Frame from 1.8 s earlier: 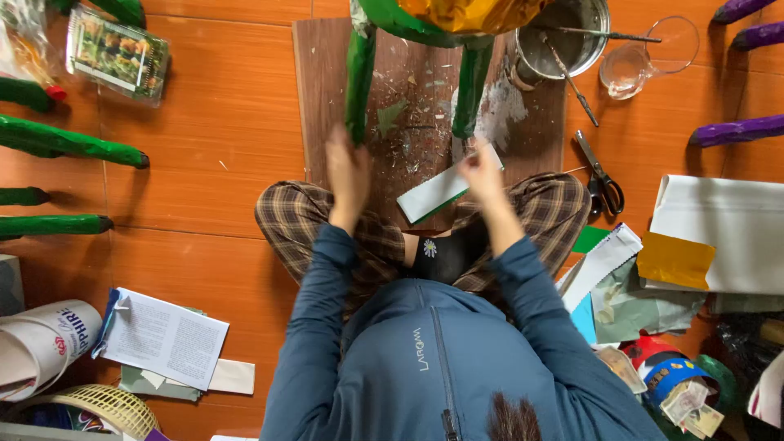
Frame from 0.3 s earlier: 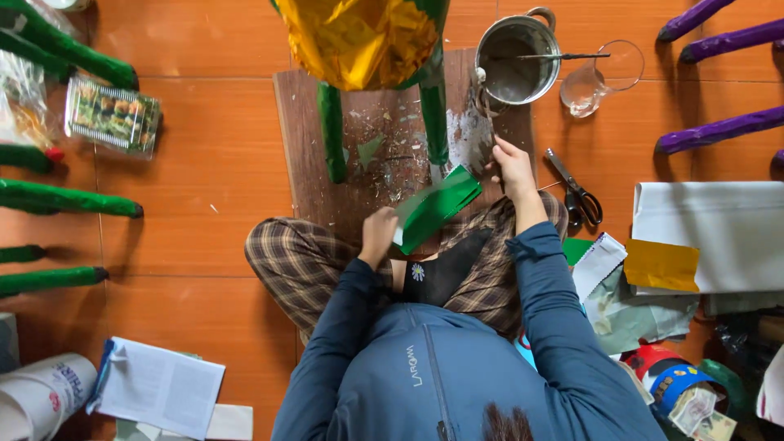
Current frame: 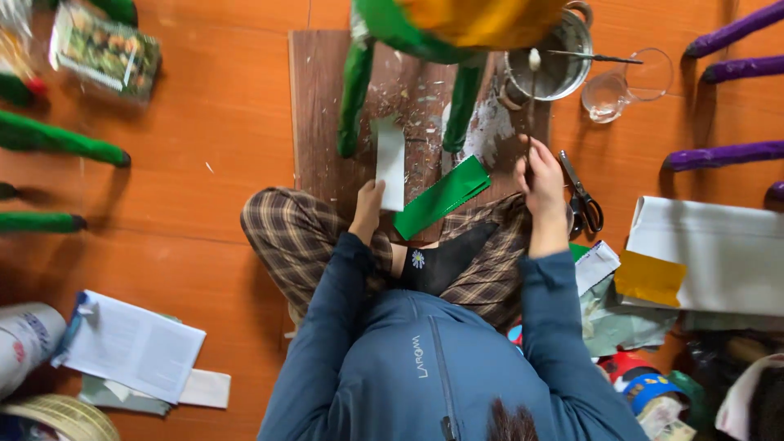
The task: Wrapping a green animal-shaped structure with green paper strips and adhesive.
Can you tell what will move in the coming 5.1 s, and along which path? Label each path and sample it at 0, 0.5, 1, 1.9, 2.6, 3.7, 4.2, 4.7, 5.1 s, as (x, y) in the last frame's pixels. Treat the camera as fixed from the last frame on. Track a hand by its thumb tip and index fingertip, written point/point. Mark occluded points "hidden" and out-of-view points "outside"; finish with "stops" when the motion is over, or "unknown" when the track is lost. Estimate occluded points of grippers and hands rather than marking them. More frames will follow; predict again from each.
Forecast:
glue brush with thin wooden handle: (532, 108) (410, 156) (402, 190) (380, 125) (565, 96) hidden (606, 130) stops
green paper strip with white back: (391, 167) (385, 152) (385, 141) (378, 149) (384, 137) (465, 211) hidden hidden hidden
left hand: (381, 177)/(385, 178) (384, 174)/(373, 176) (386, 169)/(382, 168) (371, 190)/(365, 174) (382, 181)/(378, 175) (420, 200)/(423, 195) unknown
right hand: (533, 145)/(526, 133) (422, 175)/(413, 165) (424, 214)/(416, 203) (401, 157)/(390, 137) (570, 141)/(573, 122) (539, 231)/(524, 235) unknown

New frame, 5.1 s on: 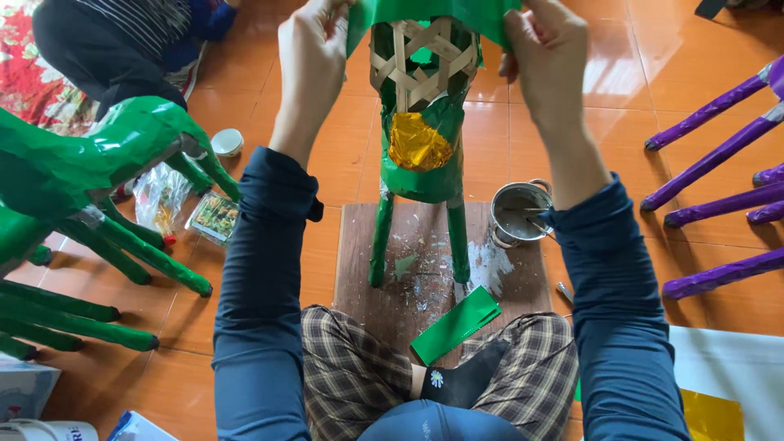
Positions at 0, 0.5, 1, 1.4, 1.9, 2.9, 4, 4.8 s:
stack of green paper strips: (456, 325) (456, 325) (456, 325) (456, 325) (456, 325) (469, 327) (468, 336) (472, 317)
left hand: (342, 16)/(354, 6) (373, 37)/(378, 4) (381, 41)/(378, 11) (374, 53)/(358, 12) (379, 72)/(385, 48) (434, 327)/(434, 324) (432, 338)/(436, 335) (448, 343)/(443, 327)
right hand: (506, 17)/outside (480, 26)/outside (477, 33)/(459, 15) (486, 46)/(477, 10) (486, 72)/(483, 49) (453, 345)/(452, 336) (452, 373)/(436, 325) (454, 327)/(460, 320)

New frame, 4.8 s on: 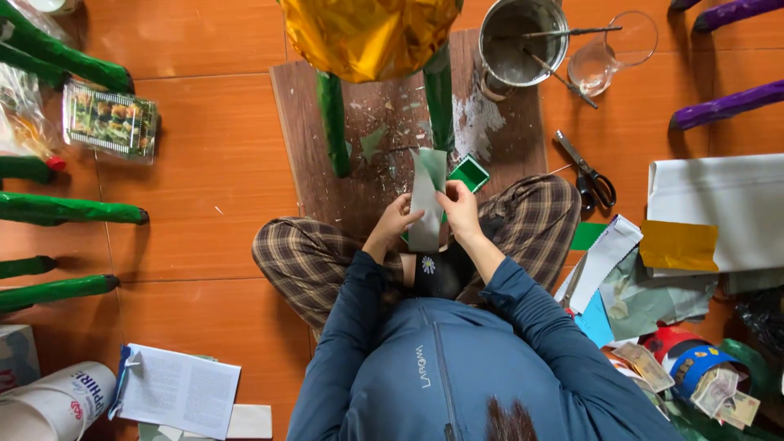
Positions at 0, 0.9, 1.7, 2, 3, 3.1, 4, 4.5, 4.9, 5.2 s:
glue brush with dark handle: (572, 32) (572, 32) (572, 32) (572, 32) (558, 13) (539, 17) (486, 76) (482, 70) (500, 26) (490, 37)
green paper strip with white back: (426, 198) (421, 195) (397, 180) (398, 180) (385, 173) (381, 175) (379, 171) (380, 170) (386, 165) (387, 164)
left hand: (427, 210)/(420, 192) (403, 201)/(406, 191) (387, 188)/(386, 184) (385, 182)/(384, 182) (380, 181)/(371, 187) (375, 184)/(367, 189) (389, 188)/(376, 182) (386, 186)/(373, 181) (395, 189)/(377, 175) (391, 188)/(374, 174)
right hand: (432, 194)/(438, 185) (436, 77)/(445, 45) (463, 123)/(468, 117) (403, 213)/(404, 190) (546, 12)/(547, 17) (551, 10)/(553, 11) (489, 115)/(485, 116) (483, 103)/(466, 111) (507, 70)/(498, 68) (498, 75)/(496, 56)

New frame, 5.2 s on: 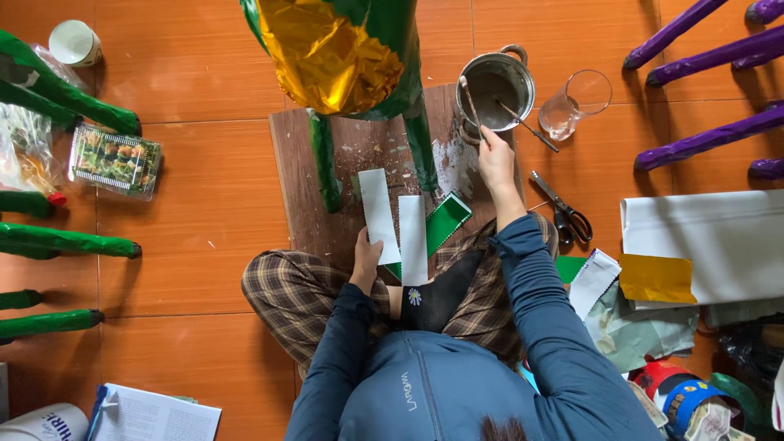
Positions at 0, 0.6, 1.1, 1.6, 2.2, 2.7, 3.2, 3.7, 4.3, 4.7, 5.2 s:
glue brush with dark handle: (473, 110) (477, 234) (367, 196) (394, 257) (375, 201) (381, 194) (381, 211) (465, 147) (463, 116) (489, 124) (474, 175)
left hand: (382, 239)/(366, 225) (380, 233)/(374, 228) (384, 236)/(373, 236) (371, 229)/(376, 233) (371, 229)/(375, 232) (375, 233)/(377, 236) (369, 232)/(370, 235) (371, 236)/(374, 237) (370, 234)/(366, 235) (373, 228)/(372, 228) (362, 218)/(376, 222)
right hand: (482, 140)/(479, 123) (487, 221)/(484, 208) (405, 213)/(392, 202) (439, 282)/(430, 270) (414, 229)/(405, 214) (413, 225)/(400, 206) (417, 235)/(409, 223) (485, 173)/(483, 165) (484, 134)/(482, 133) (520, 133)/(515, 134) (387, 242)/(372, 237)

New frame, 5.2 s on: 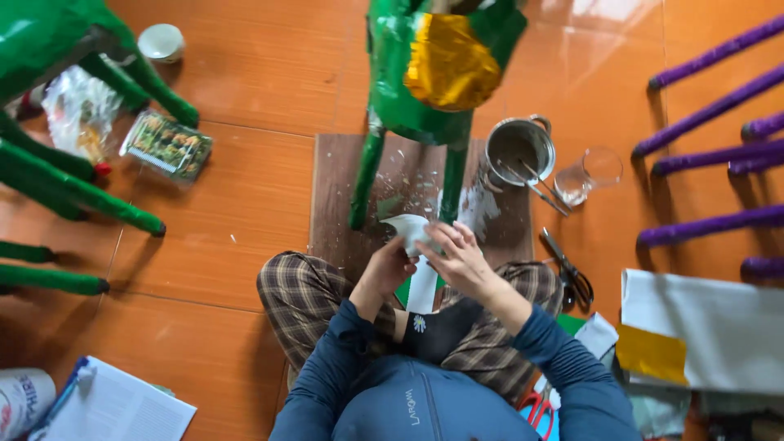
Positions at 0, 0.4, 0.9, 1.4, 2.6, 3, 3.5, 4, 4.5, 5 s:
glue brush with dark handle: (535, 190) (535, 190) (535, 190) (535, 190) (535, 190) (535, 190) (535, 190) (535, 190) (535, 190) (527, 164)
green paper strip with white back: (410, 230) (418, 231) (475, 120) outside outside outside outside hidden hidden hidden
green paper strip with white back: (424, 279) (424, 279) (424, 279) (424, 279) (424, 279) (424, 279) (424, 279) (424, 279) (426, 271) (428, 260)
left hand: (401, 234)/(412, 241) (421, 249)/(408, 215) (342, 158)/(338, 140) outside outside outside outside (345, 72)/(337, 14) (430, 288)/(409, 270) (416, 274)/(408, 258)
right hand: (426, 255)/(416, 245) (437, 237)/(430, 236) (661, 120)/(626, 107) outside outside outside outside (543, 53)/(570, 12) (456, 245)/(454, 239) (535, 193)/(536, 191)

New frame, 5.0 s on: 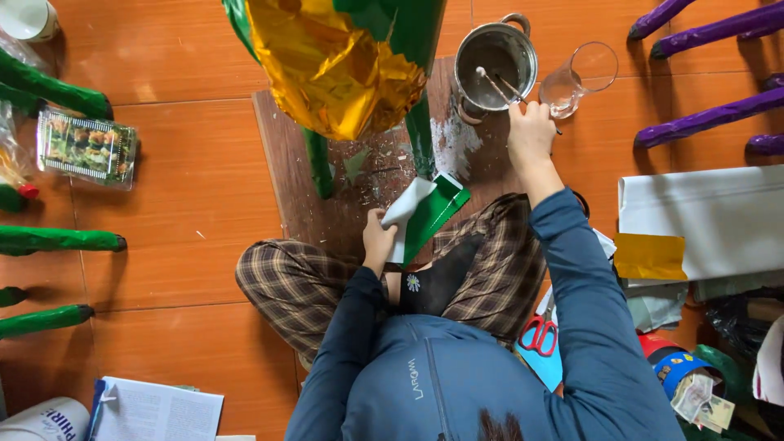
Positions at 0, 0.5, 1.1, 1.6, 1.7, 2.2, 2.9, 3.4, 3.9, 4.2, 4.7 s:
glue brush with dark handle: (499, 92) (482, 94) (509, 188) (372, 180) (365, 179) (392, 236) (409, 217) (381, 173) (420, 182) (463, 183) (507, 146)
green paper strip with white back: (405, 211) (387, 216) (376, 197) (376, 196) (377, 197) (376, 181) (372, 184) (380, 196) (381, 201) (373, 200) (377, 205)
left hand: (395, 227)/(385, 211) (387, 216)/(370, 190) (378, 208)/(364, 191) (379, 205)/(366, 193) (381, 205)/(366, 197) (375, 203)/(377, 206) (375, 204)/(379, 206) (378, 214)/(380, 217) (379, 217)/(379, 221) (369, 211)/(376, 206) (357, 200)/(358, 189)
right hand: (512, 112)/(513, 110) (501, 119)/(494, 109) (523, 166)/(515, 159) (409, 187)/(396, 183) (401, 186)/(388, 180) (442, 254)/(427, 246) (449, 240)/(434, 225) (410, 194)/(394, 179) (430, 198)/(418, 179) (474, 199)/(470, 185) (423, 232)/(398, 198)

